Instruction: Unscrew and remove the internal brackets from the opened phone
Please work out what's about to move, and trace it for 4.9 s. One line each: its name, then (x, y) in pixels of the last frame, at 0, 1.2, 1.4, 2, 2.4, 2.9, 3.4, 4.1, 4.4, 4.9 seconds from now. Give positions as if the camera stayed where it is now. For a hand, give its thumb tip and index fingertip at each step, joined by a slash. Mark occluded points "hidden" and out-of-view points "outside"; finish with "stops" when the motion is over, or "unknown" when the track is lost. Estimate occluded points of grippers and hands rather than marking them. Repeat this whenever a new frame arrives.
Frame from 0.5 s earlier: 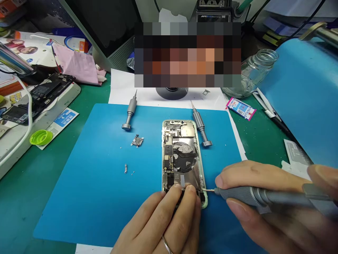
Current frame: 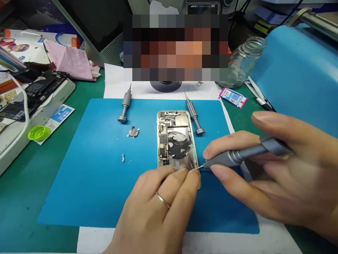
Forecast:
gray precision screwdriver: hidden (243, 157) (243, 157) (245, 158) (246, 157) (247, 156) (252, 162) (249, 160) (245, 163) (241, 167)
left hand: (185, 196)/(198, 174) (186, 187)/(196, 173) (187, 189)/(197, 174) (179, 182)/(187, 169) (174, 179)/(187, 171) (174, 177)/(188, 171) (179, 179)/(188, 171) (187, 181)/(195, 175) (187, 179)/(193, 177) (186, 177)/(192, 179)

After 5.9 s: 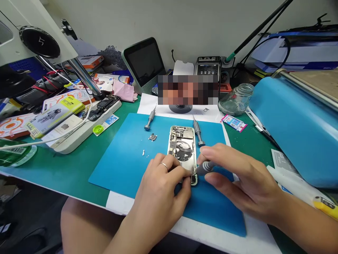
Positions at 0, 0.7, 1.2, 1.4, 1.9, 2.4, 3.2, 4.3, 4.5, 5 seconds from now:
gray precision screwdriver: (206, 167) (205, 170) (205, 173) (208, 170) (209, 172) (206, 170) (205, 176) (217, 136) (218, 134) (221, 134)
left hand: (185, 174)/(192, 179) (186, 175)/(192, 179) (186, 174)/(192, 179) (186, 175)/(191, 181) (191, 187)/(191, 183) (192, 188)/(191, 181) (191, 187)/(192, 178) stops
right hand: (209, 173)/(200, 152) (213, 173)/(195, 159) (212, 173)/(196, 159) (210, 173)/(196, 157) (203, 174)/(205, 154) (206, 168)/(199, 150) (203, 177)/(196, 166) (213, 138)/(212, 115) (213, 138)/(213, 115) (218, 138)/(220, 113)

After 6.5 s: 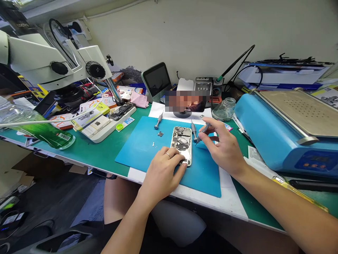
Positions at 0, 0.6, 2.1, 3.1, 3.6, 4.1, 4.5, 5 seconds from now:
gray precision screwdriver: (203, 131) (205, 131) (194, 141) stops
right hand: (200, 133)/(200, 119) (201, 133)/(203, 117) (194, 138)/(196, 123) stops

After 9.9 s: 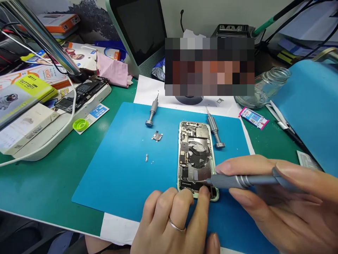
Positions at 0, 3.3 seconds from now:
left hand: (200, 216)/(204, 190) (213, 233)/(203, 194)

